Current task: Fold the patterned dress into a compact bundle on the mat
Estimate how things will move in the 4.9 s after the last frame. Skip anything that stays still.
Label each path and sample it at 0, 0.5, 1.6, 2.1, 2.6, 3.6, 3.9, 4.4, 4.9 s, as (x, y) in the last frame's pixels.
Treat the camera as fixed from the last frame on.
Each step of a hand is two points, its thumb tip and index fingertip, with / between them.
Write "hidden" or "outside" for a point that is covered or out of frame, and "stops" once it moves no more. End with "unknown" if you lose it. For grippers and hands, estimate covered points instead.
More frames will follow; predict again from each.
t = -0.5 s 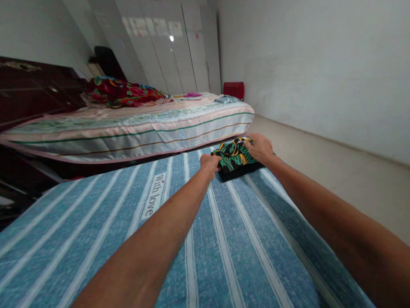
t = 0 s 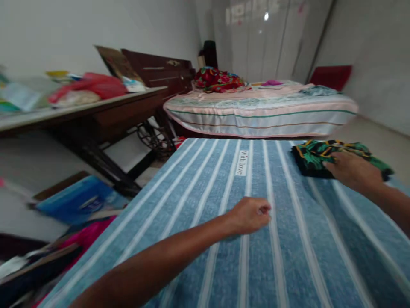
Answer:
green and yellow patterned dress: (334, 157) (354, 183) stops
navy T-shirt with beige trim: (32, 269) (32, 269) hidden hidden outside (195, 292) (192, 290) (173, 271) (183, 265)
left hand: (268, 218)/(272, 217) outside unknown
right hand: (324, 162)/(329, 157) outside/(229, 297) outside outside outside outside outside outside (321, 259)/(317, 242)

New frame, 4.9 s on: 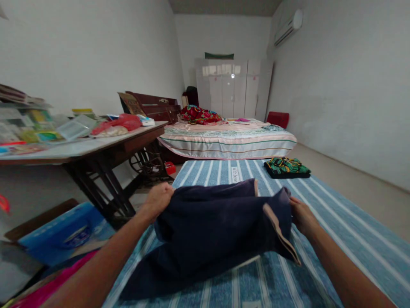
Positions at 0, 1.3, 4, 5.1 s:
navy T-shirt with beige trim: (215, 235) (224, 204) (220, 208) (225, 205)
left hand: (173, 192)/(173, 196) (187, 169)/(185, 168) unknown
right hand: (283, 201)/(282, 198) (265, 154)/(272, 151) (224, 203)/(222, 203) (222, 182)/(219, 181)

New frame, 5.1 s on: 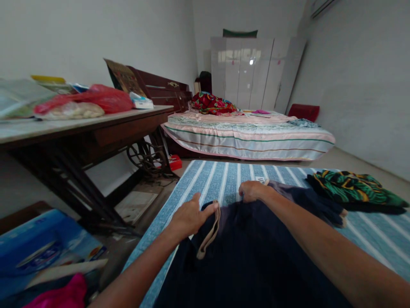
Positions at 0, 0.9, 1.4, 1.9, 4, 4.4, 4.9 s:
navy T-shirt with beige trim: (256, 257) (270, 257) (243, 245) (244, 241) (246, 240) (254, 240) (248, 238)
left hand: (215, 206)/(203, 201) (203, 231)/(215, 237) (190, 177)/(193, 173) (209, 187)/(208, 185) unknown
right hand: (247, 202)/(241, 199) (255, 203)/(254, 203) (236, 176)/(236, 175) (283, 182)/(286, 182) (345, 206)/(335, 203) (346, 206)/(340, 203) (279, 179)/(281, 182)

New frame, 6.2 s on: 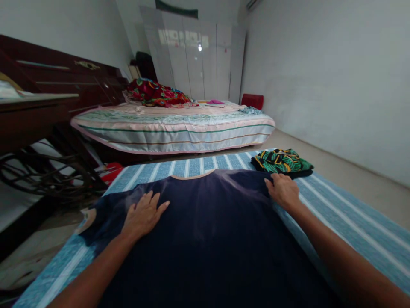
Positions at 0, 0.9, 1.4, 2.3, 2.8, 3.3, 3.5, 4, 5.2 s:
navy T-shirt with beige trim: (202, 244) (190, 238) (189, 238) (193, 267) stops
left hand: (164, 204)/(157, 196) (255, 191)/(245, 182) unknown
right hand: (266, 180)/(270, 180) (277, 180)/(277, 182) (273, 192)/(269, 193) (271, 201)/(266, 193) (291, 235)/(285, 234) (306, 230)/(299, 232) (356, 229)/(343, 231) outside outside

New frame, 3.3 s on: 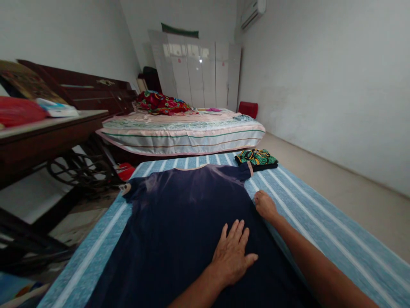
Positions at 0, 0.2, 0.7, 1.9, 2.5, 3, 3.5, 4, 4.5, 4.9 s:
navy T-shirt with beige trim: (192, 235) (192, 235) (192, 235) (192, 235) (192, 235) (192, 235) (187, 233) (188, 236) (189, 246) (191, 245)
left hand: (258, 258)/(250, 230) (259, 257)/(251, 230) (263, 288)/(255, 248) outside/(267, 307) outside outside outside outside outside (266, 290)/(254, 249)
right hand: (258, 199)/(255, 201) (282, 194)/(279, 198) (254, 269)/(250, 242) (263, 278)/(262, 251) (269, 305)/(260, 283) outside/(260, 307) (284, 286)/(262, 272) (306, 288)/(283, 276) (311, 296)/(286, 279) (257, 216)/(262, 223)

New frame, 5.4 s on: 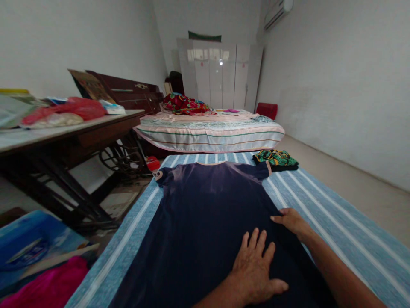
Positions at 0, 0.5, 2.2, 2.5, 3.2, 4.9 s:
right hand: (272, 216)/(276, 221) (268, 230)/(264, 221) (246, 204)/(249, 193) (244, 188)/(247, 182) (249, 191)/(251, 185) (247, 190)/(249, 184)

